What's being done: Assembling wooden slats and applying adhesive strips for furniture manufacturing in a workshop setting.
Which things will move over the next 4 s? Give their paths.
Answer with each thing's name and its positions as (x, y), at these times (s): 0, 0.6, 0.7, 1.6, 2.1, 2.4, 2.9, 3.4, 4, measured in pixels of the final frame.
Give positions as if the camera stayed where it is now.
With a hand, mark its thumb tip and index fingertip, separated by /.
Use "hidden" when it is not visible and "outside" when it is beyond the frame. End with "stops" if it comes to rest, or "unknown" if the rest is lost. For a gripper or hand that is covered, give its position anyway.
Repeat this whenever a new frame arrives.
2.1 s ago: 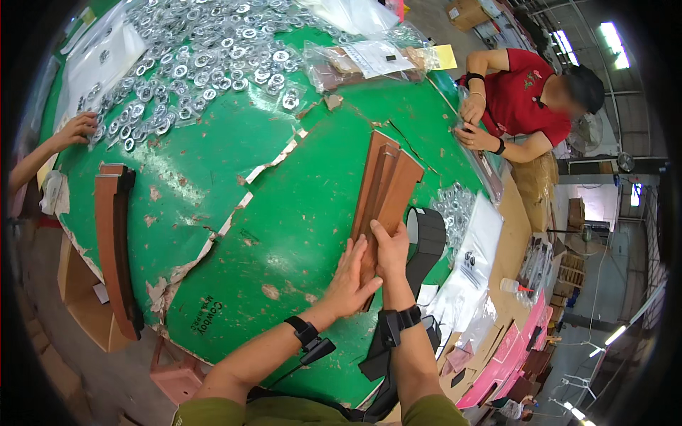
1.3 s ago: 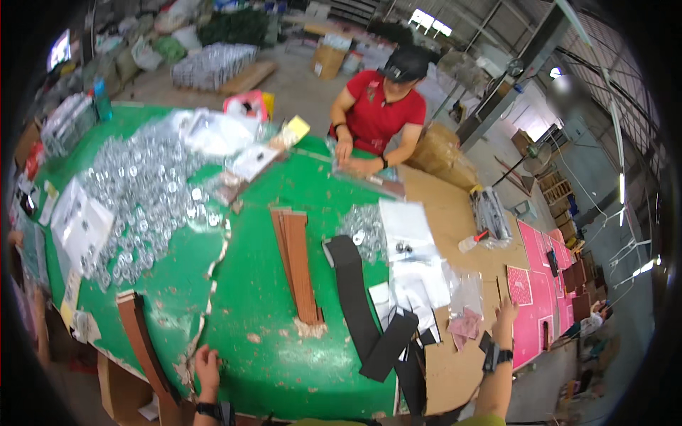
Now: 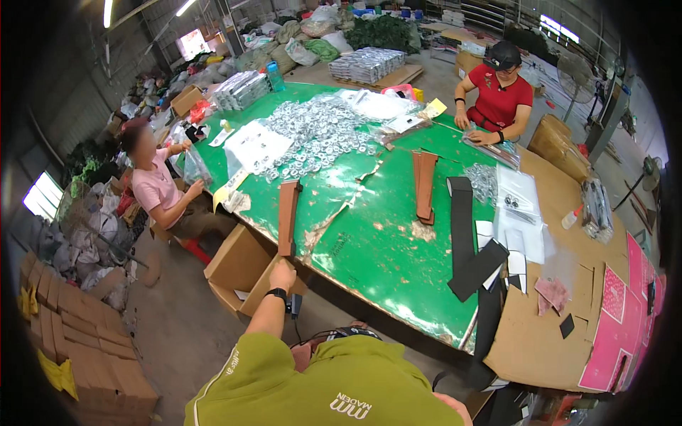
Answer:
curved brown wooden slat: hidden hidden hidden hidden hidden hidden (421, 182) (420, 180) (395, 167)
left hand: (295, 270)/(284, 263) (294, 243)/(272, 228) (291, 242)/(272, 228) (291, 239)/(274, 232) (288, 243)/(271, 224) (312, 226)/(293, 201) (431, 213)/(407, 195) (430, 211)/(410, 194) (392, 192)/(383, 178)
right hand: (441, 397)/(430, 390) (419, 362)/(404, 362) (410, 357)/(395, 355) (383, 341)/(375, 332) (375, 361)/(374, 342) (373, 367)/(375, 347) (375, 398)/(380, 387) (375, 402)/(380, 392) (393, 389)/(398, 377)

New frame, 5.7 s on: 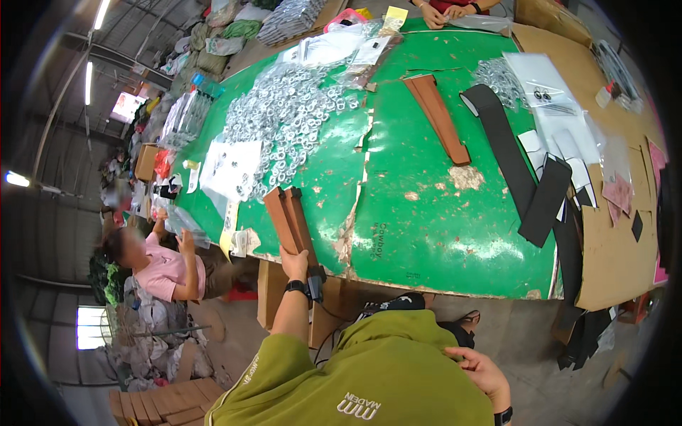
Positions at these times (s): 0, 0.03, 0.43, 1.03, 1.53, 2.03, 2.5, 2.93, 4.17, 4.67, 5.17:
curved brown wooden slat: (283, 228) (283, 227) (283, 228) (283, 229) (286, 214) hidden hidden hidden hidden hidden hidden
right hand: (454, 374)/(447, 350) (453, 374)/(447, 350) (452, 371)/(445, 347) (452, 369)/(445, 345) (446, 374)/(446, 349) (483, 410)/(494, 392) outside outside outside unknown

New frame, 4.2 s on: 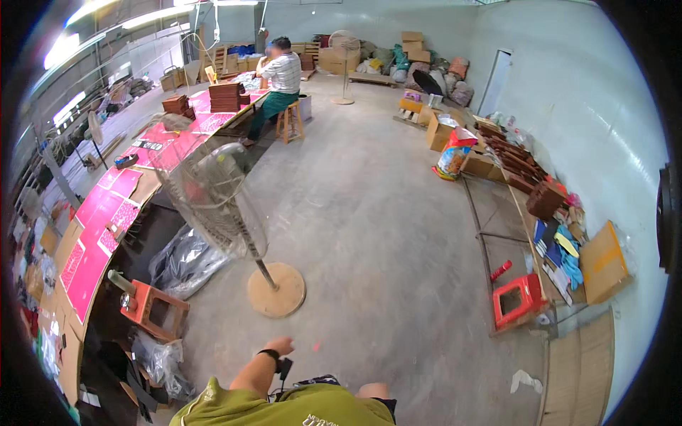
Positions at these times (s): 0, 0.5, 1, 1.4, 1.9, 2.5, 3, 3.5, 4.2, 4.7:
small black adhesive strip: hidden hidden hidden hidden hidden (215, 139) (218, 145) (216, 125) (227, 86) (243, 90)
left hand: (293, 349)/(290, 343) (317, 295)/(311, 292) (298, 268)/(291, 271) (289, 179)/(282, 178) (257, 186)/(251, 191) (218, 141)/(213, 142) (215, 147)/(215, 149) (218, 126)/(217, 128) (226, 89)/(225, 85) (224, 92)/(215, 95)
right hand: (394, 421)/(395, 419) (457, 300)/(460, 296) (414, 240)/(414, 239) (389, 187)/(390, 189) (323, 138)/(321, 139) (301, 128)/(301, 129) (270, 112)/(268, 113) (265, 114)/(264, 116) (228, 87)/(224, 85) (243, 92)/(241, 89)

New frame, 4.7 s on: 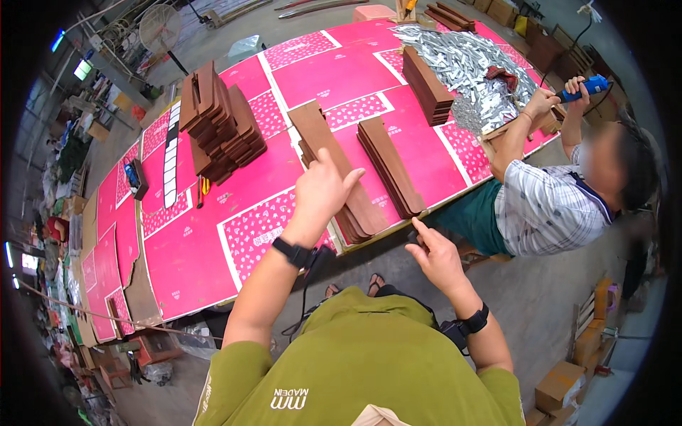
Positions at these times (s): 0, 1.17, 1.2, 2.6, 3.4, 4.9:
small black adhesive strip: (415, 237) (414, 202) (415, 202) (418, 209) (401, 200) hidden
curved brown wooden slat: (336, 165) (299, 164) (300, 163) (306, 171) (302, 157) (362, 183)
tall stack of curved wooden slats: (337, 183) (337, 183) (337, 183) (337, 183) (337, 183) (351, 190)
left hand: (360, 175)/(323, 161) (362, 179)/(298, 160) (362, 179)/(298, 160) (349, 177)/(290, 162) (346, 165)/(295, 157) (333, 199)/(340, 204)
right hand: (409, 248)/(415, 220) (417, 209)/(424, 193) (416, 210)/(423, 194) (407, 219)/(422, 181) (393, 233)/(407, 179) (360, 189)/(354, 205)

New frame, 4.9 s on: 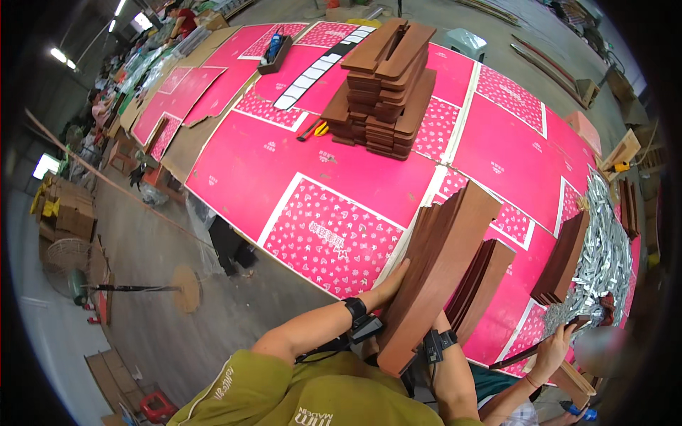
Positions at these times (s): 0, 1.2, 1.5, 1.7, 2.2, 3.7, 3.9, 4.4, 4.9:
curved brown wooden slat: (439, 277) (351, 305) (259, 334) (208, 359) (157, 371) (88, 283) (88, 265) (92, 220) (101, 176)
tall stack of curved wooden slats: (426, 272) (325, 307) (239, 340) (200, 363) (158, 374) (86, 284) (83, 266) (85, 220) (88, 177)
left hand: (407, 264)/(407, 265) (301, 301)/(323, 291) (227, 339)/(247, 328) (191, 364)/(205, 353) (161, 380)/(165, 367) (87, 285)/(92, 280) (84, 266)/(91, 262) (90, 220)/(96, 218) (95, 175)/(103, 178)
right hand: (432, 282)/(414, 281) (341, 300)/(334, 301) (237, 330)/(242, 332) (196, 351)/(205, 354) (154, 365)/(164, 371) (88, 279)/(91, 283) (86, 261)/(89, 265) (87, 215)/(90, 218) (97, 175)/(100, 178)

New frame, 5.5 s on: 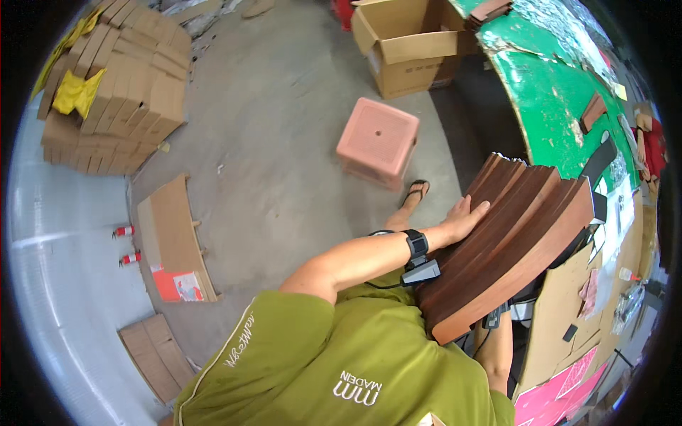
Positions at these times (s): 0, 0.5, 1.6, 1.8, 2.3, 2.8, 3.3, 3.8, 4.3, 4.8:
curved brown wooden slat: (519, 272) (544, 195) (569, 160) (573, 155) (581, 144) (593, 122) hidden hidden hidden hidden
tall stack of curved wooden slats: (499, 248) (548, 141) (567, 112) (568, 105) (568, 94) (551, 101) (551, 101) hidden hidden hidden
right hand: (513, 249)/(498, 237) (540, 166)/(525, 162) (552, 136)/(539, 135) (556, 137)/(543, 137) (571, 148)/(559, 148) (558, 190)/(552, 191) (356, 146)/(358, 147) (281, 195)/(279, 192) (297, 217)/(292, 211) (295, 217)/(292, 213)

